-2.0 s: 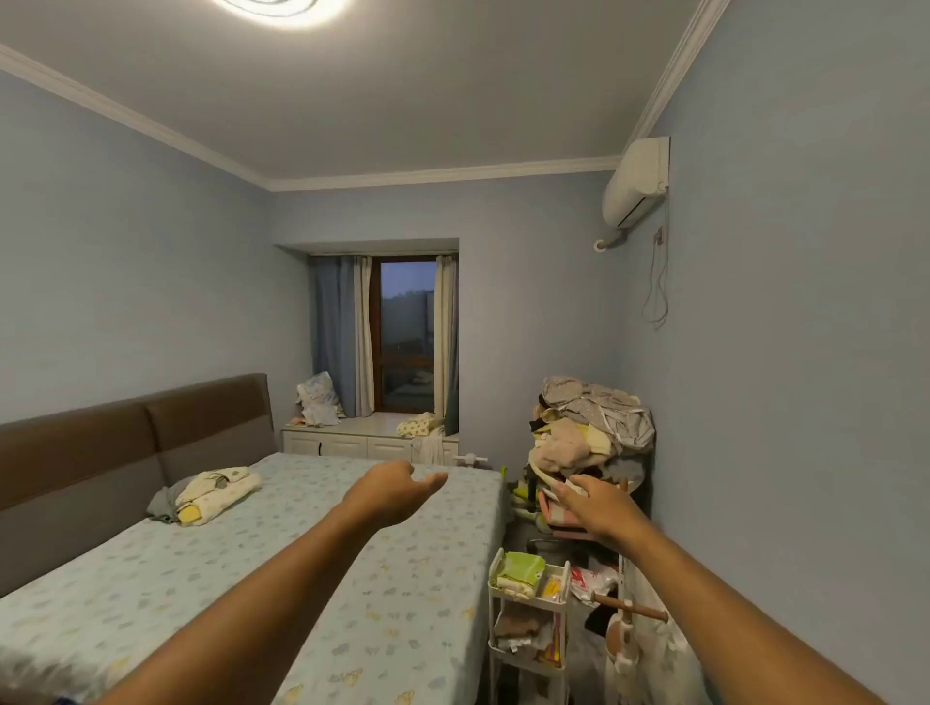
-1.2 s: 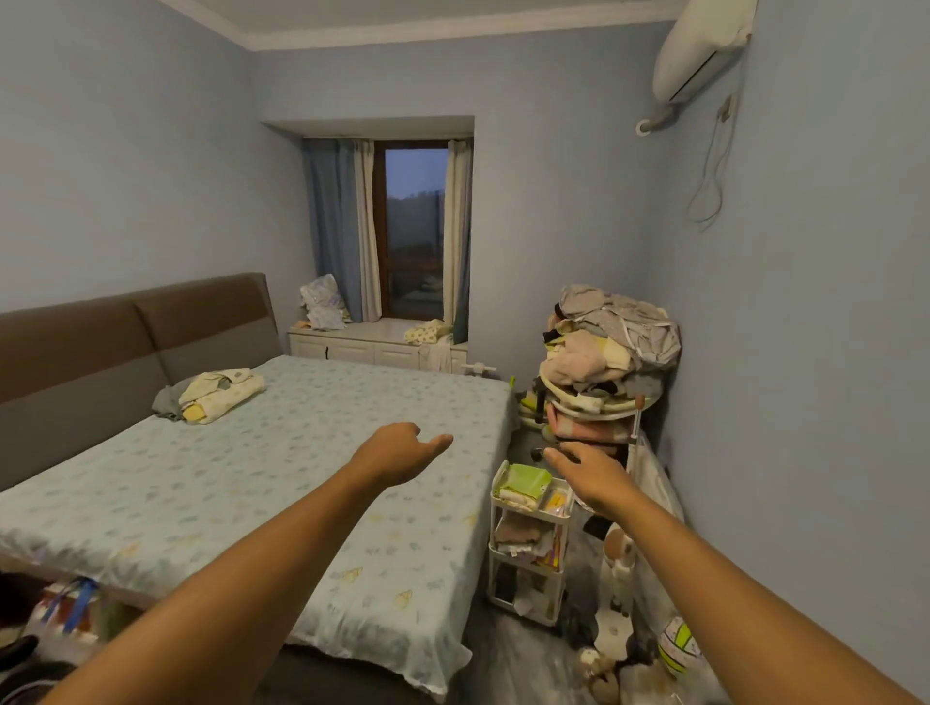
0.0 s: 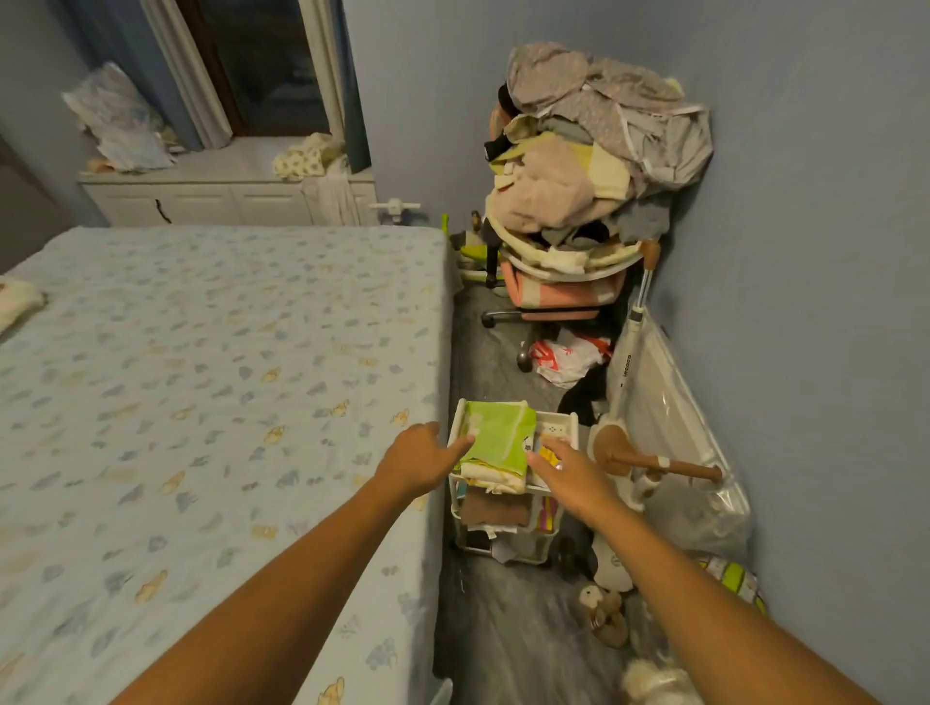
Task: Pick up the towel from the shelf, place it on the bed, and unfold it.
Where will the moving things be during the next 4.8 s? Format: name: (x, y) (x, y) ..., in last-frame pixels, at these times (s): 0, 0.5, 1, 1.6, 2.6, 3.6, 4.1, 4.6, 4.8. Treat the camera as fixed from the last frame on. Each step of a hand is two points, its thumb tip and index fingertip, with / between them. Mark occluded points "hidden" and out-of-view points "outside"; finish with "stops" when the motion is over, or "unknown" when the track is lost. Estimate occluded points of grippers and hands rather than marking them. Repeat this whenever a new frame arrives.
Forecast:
green and yellow towel: (497, 436) (497, 436) (503, 436) (506, 437) (300, 466) (297, 528) (296, 530) (284, 523) (279, 532)
left hand: (472, 435)/(437, 432) (503, 424)/(478, 417) (494, 448)/(483, 420) (486, 445)/(494, 427) (271, 473)/(270, 433) (284, 518)/(290, 491) (287, 519)/(288, 499) (255, 554)/(252, 551) (241, 587)/(251, 580)
right hand: (527, 451)/(537, 440) (513, 438)/(523, 429) (510, 452)/(517, 431) (529, 454)/(514, 427) (322, 483)/(320, 445) (320, 523)/(335, 506) (322, 512)/(330, 501) (301, 550)/(312, 503) (285, 575)/(292, 528)

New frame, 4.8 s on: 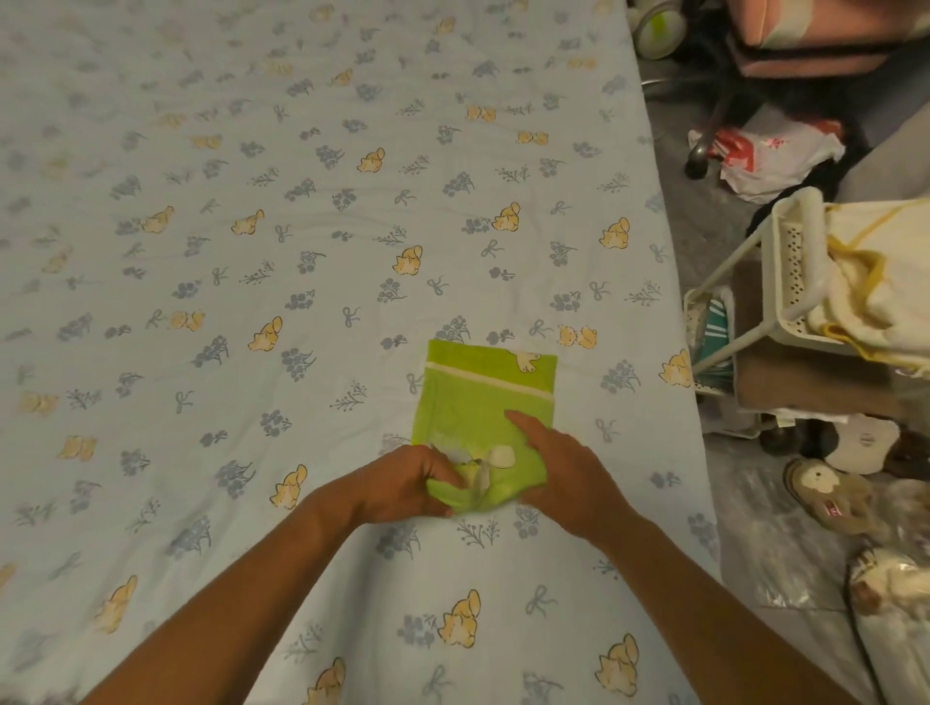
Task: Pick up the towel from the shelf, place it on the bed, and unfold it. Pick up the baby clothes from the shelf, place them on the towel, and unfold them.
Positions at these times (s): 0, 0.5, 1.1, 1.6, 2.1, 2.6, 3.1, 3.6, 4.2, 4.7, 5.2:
green and yellow towel: (485, 422) (478, 484) (479, 482) (480, 473) (484, 410) (487, 396) stops
white baby onesie with yellow trim: (878, 279) (878, 279) (878, 279) (878, 279) (878, 279) (878, 279) (878, 279) (860, 284) outside (587, 220) (489, 296)
left hand: (454, 513)/(467, 501) (455, 587)/(443, 582) (451, 432)/(443, 431) (456, 356)/(460, 347) (468, 279)/(459, 237) (509, 334)/(501, 307) outside (895, 287)/(826, 262) outside (604, 232)/(578, 201) (436, 272)/(416, 278)
right hand: (522, 494)/(512, 417) (538, 582)/(521, 578) (523, 440)/(531, 424) (555, 386)/(555, 366) (526, 325)/(546, 269) (557, 325)/(559, 303) outside (922, 305)/outside outside (667, 208)/(736, 166) (537, 293)/(564, 235)

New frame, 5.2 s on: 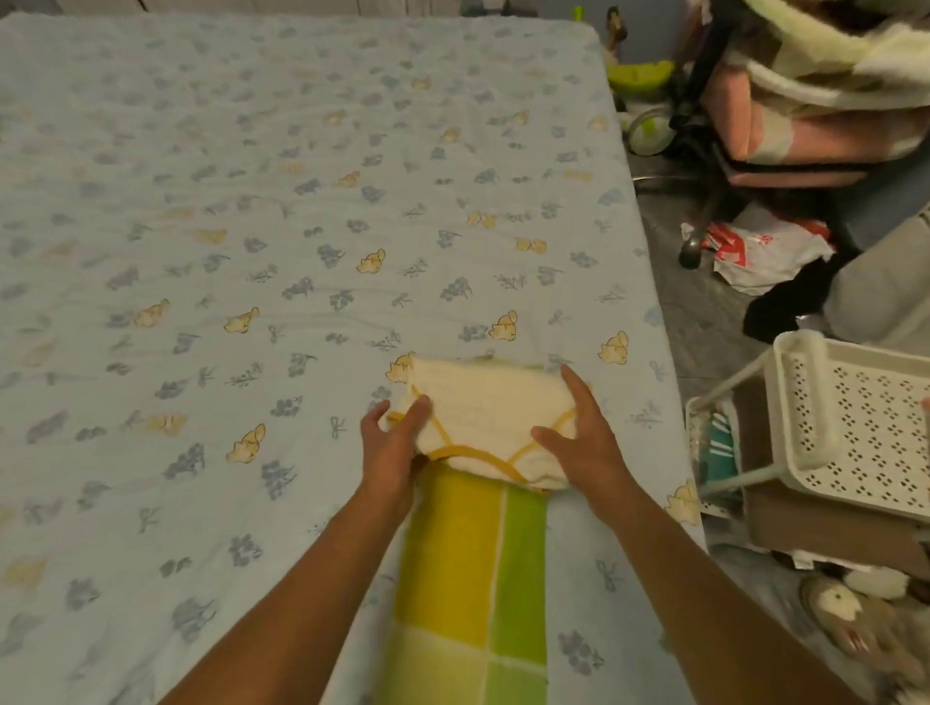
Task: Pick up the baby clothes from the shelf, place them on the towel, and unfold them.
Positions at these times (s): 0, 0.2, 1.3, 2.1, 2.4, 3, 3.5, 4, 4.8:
white baby onesie with yellow trim: (484, 420) (475, 432) (489, 394) (481, 385) (482, 382) (477, 404) (485, 400) (485, 395) (479, 394)
left hand: (428, 402)/(407, 400) (433, 427)/(402, 404) (453, 373)/(478, 364) (404, 364)/(395, 342) (465, 458)/(464, 431) (466, 491)/(483, 465) (441, 421)/(442, 397) (419, 399)/(414, 384) (365, 379)/(348, 374)
right hand: (534, 430)/(562, 368) (520, 443)/(541, 385) (494, 361)/(490, 351) (582, 376)/(612, 352) (485, 441)/(498, 418) (505, 486)/(509, 475) (461, 504)/(453, 491) (464, 515)/(456, 499) (596, 405)/(621, 392)

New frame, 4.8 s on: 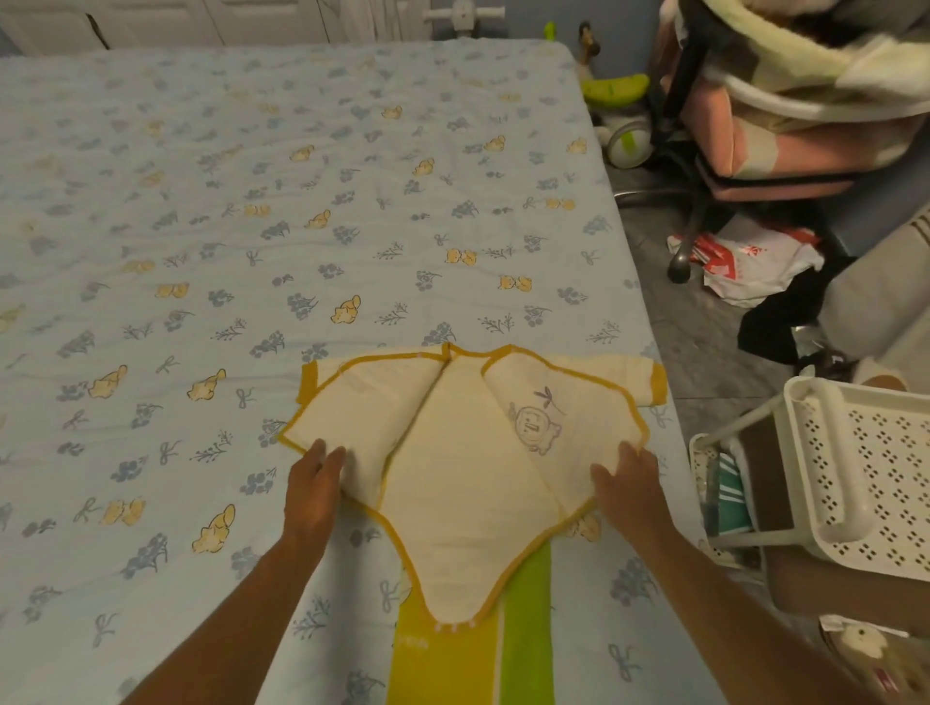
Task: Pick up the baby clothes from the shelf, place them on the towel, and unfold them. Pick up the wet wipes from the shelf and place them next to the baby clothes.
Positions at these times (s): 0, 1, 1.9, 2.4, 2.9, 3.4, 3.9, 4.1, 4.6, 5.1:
pink and yellow wet wipes pack: hidden outside outside outside (764, 549) (664, 576) (664, 571) (664, 576) stops
left hand: (341, 451)/(323, 443) (908, 454)/(823, 402) outside outside (741, 587)/(731, 522) (647, 596)/(648, 590) (635, 549)/(649, 559) (641, 514)/(648, 524) (649, 519)/(647, 512) (643, 566)/(637, 535)
right hand: (596, 467)/(622, 446) outside outside outside (740, 573)/(737, 503) (662, 608)/(657, 539) (665, 610)/(651, 531) (659, 613)/(657, 529) (670, 611)/(654, 533) (709, 573)/(699, 509)

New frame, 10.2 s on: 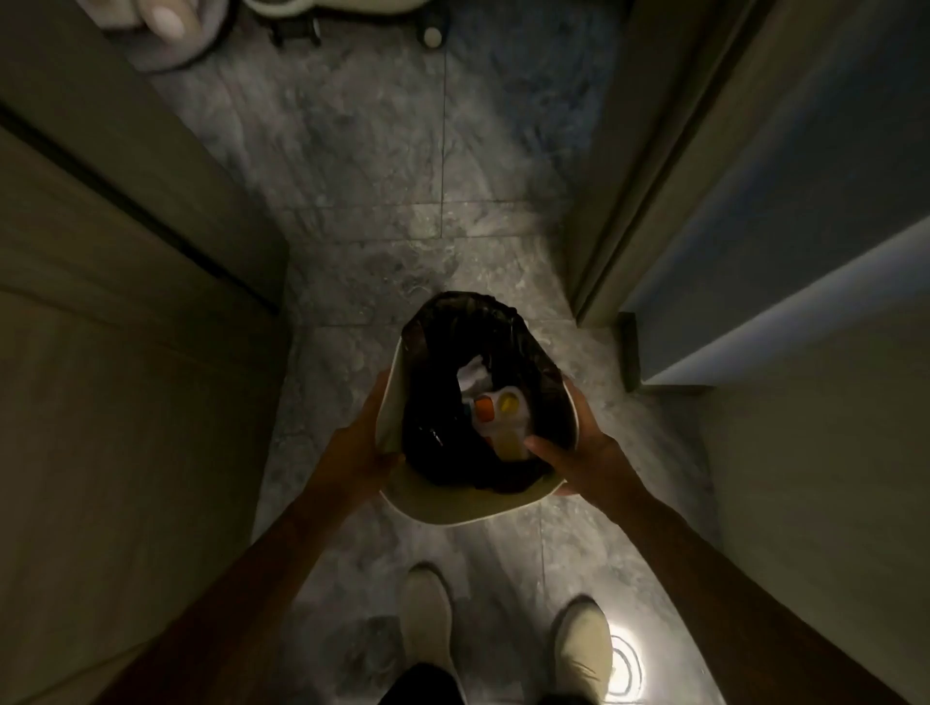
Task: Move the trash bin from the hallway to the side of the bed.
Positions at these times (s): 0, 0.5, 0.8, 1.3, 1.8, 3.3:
white trash bin with black liner: (477, 410) outside outside hidden hidden outside
left hand: (417, 446)/(388, 369) outside/(532, 547) outside unknown
right hand: (525, 438)/(558, 373) outside unknown

